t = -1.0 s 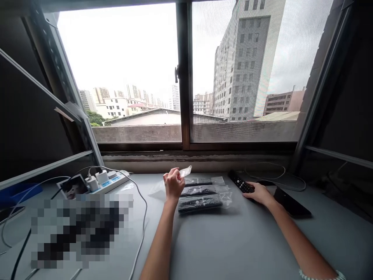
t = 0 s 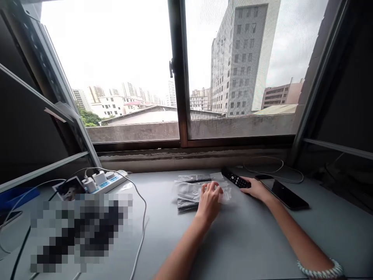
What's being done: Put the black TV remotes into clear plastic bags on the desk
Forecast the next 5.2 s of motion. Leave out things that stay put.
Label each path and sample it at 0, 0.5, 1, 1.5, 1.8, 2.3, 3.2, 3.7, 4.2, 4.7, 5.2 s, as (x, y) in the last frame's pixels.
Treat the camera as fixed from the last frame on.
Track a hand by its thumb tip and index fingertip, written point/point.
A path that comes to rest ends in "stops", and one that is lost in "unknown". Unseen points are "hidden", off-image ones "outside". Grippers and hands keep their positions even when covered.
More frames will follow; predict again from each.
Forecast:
black TV remote: (236, 179) (232, 174) (228, 170) (218, 177) (214, 172) (210, 172) (216, 173) (214, 175) (215, 171) (219, 171) (229, 163)
clear plastic bag: (199, 191) (188, 194) (190, 193) (191, 196) (192, 196) (191, 198) (187, 197) (192, 197) (196, 195) (191, 190) (186, 193)
left hand: (215, 198)/(222, 194) (205, 190)/(213, 178) (208, 190)/(216, 186) (217, 196)/(214, 175) (217, 195)/(213, 175) (216, 193)/(212, 176) (207, 191)/(205, 179) (210, 190)/(216, 191) (210, 190)/(220, 191) (205, 190)/(213, 188) (208, 193)/(206, 182)
right hand: (242, 189)/(240, 178) (238, 179)/(234, 170) (233, 172)/(228, 165) (222, 178)/(212, 171) (222, 180)/(212, 174) (223, 183)/(210, 180) (223, 176)/(221, 171) (225, 179)/(220, 176) (231, 182)/(222, 177) (229, 176)/(225, 173) (235, 168)/(237, 165)

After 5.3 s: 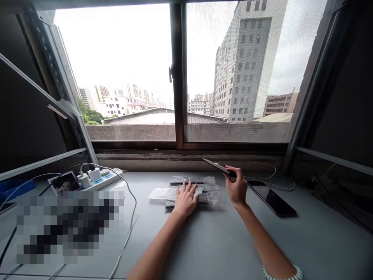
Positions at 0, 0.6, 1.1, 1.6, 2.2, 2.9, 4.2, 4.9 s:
black TV remote: (220, 168) (222, 169) (226, 160) (221, 175) (220, 178) (216, 182) (199, 182) (185, 188)
clear plastic bag: (175, 194) (169, 192) (171, 191) (177, 190) (178, 193) (175, 198) (193, 185) (192, 188)
left hand: (197, 195)/(197, 185) (189, 181)/(191, 185) (189, 181)/(191, 177) (199, 187)/(199, 178) (204, 190)/(202, 181) (203, 194)/(201, 188) (204, 188)/(200, 177) (206, 193)/(205, 180)
right hand: (225, 172)/(228, 170) (224, 171)/(230, 166) (231, 172)/(232, 168) (237, 170)/(240, 165) (236, 169)/(236, 165) (233, 168)/(229, 171) (217, 179)/(211, 171) (210, 189)/(209, 182)

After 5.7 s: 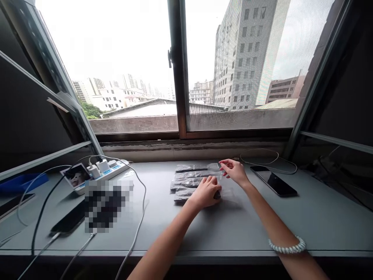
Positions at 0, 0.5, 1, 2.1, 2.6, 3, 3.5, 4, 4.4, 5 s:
bagged black remote: (194, 188) (194, 188) (194, 188) (200, 184) (199, 184) (196, 182) stops
left hand: (221, 201)/(219, 194) (226, 192)/(217, 191) (211, 181)/(201, 172) (187, 172)/(181, 168) (190, 171)/(182, 168) (167, 170)/(169, 169) (203, 175)/(197, 165) (205, 182)/(191, 174) (206, 183)/(191, 174) (216, 200)/(208, 171)
right hand: (221, 164)/(219, 164) (220, 167)/(218, 168) (211, 176)/(206, 171) (209, 174)/(210, 166) (208, 178)/(206, 169) (224, 172)/(219, 167) (224, 177)/(222, 173) (225, 177)/(223, 173) (228, 177)/(223, 173) (228, 168)/(226, 167)

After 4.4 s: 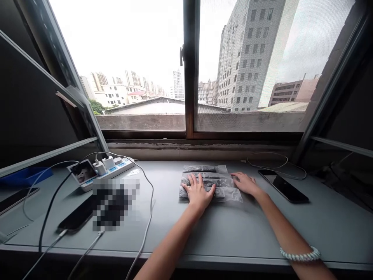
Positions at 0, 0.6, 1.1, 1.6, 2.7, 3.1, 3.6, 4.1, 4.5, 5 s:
black TV remote: (202, 195) (202, 192) (199, 192) (176, 191) (185, 187) (186, 188) (192, 180) (197, 180) stops
clear plastic bag: (209, 195) (209, 191) (205, 190) (181, 188) (191, 185) (193, 185) (197, 179) (201, 179) stops
bagged black remote: (203, 185) (204, 183) (199, 182) (176, 181) (168, 177) stops
bagged black remote: (202, 177) (202, 175) (197, 175) (174, 175) (165, 172) stops
bagged black remote: (200, 169) (200, 168) (195, 169) (171, 169) (162, 167) stops
left hand: (215, 184)/(199, 174) (225, 202)/(215, 172) (222, 194)/(211, 170) (196, 187)/(185, 169) (208, 180)/(208, 176) (209, 185)/(199, 179) (215, 182)/(209, 173) (221, 184)/(215, 175) stops
right hand: (236, 179)/(230, 175) (236, 170)/(234, 169) (235, 173)/(233, 173) (235, 176)/(233, 176) (227, 176)/(227, 177) (221, 180)/(218, 179) (221, 173)/(217, 175) (219, 176)/(217, 181) (219, 175)/(215, 175) (219, 178)/(216, 177)

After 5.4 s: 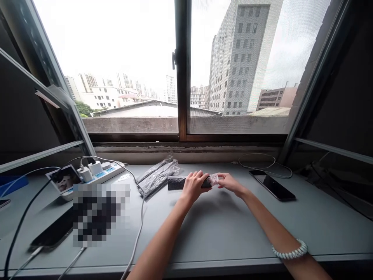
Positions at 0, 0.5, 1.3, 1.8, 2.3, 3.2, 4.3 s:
black TV remote: (189, 183) (188, 179) (192, 184) (205, 182) (238, 173) (224, 172) (226, 172)
clear plastic bag: (194, 182) (193, 179) (194, 184) (192, 184) (191, 187) (191, 189) (194, 190)
left hand: (211, 189)/(209, 177) (203, 186)/(204, 175) (206, 191)/(203, 181) (205, 192)/(199, 184) (200, 178)/(197, 185) (200, 185)/(199, 182) (180, 179)/(182, 178)
right hand: (212, 181)/(209, 179) (208, 179)/(207, 176) (209, 182)/(209, 181) (219, 176)/(217, 177) (253, 168)/(250, 168) (229, 179)/(233, 173) (214, 185)/(211, 187)

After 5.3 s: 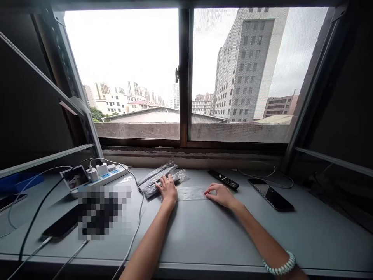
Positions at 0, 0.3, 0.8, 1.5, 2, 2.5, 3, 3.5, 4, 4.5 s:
bagged black remote: (165, 185) (168, 186) (183, 186) (193, 182) (193, 180) (196, 180) (198, 181) (199, 182) (193, 185) (187, 185)
left hand: (171, 183)/(170, 176) (174, 184)/(172, 178) (190, 185)/(191, 175) (197, 186)/(200, 176) (199, 183)/(201, 175) (204, 186)/(207, 177) (206, 185)/(209, 176) (203, 185)/(206, 174) (197, 186)/(204, 177) (193, 184)/(198, 178)
right hand: (207, 195)/(205, 196) (208, 195)/(205, 196) (208, 192)/(205, 191) (220, 174)/(218, 171) (222, 178)/(220, 177) (217, 179)/(215, 183) (215, 178)/(216, 181) (213, 177)/(212, 182) (208, 185)/(206, 186) (205, 186)/(204, 187)

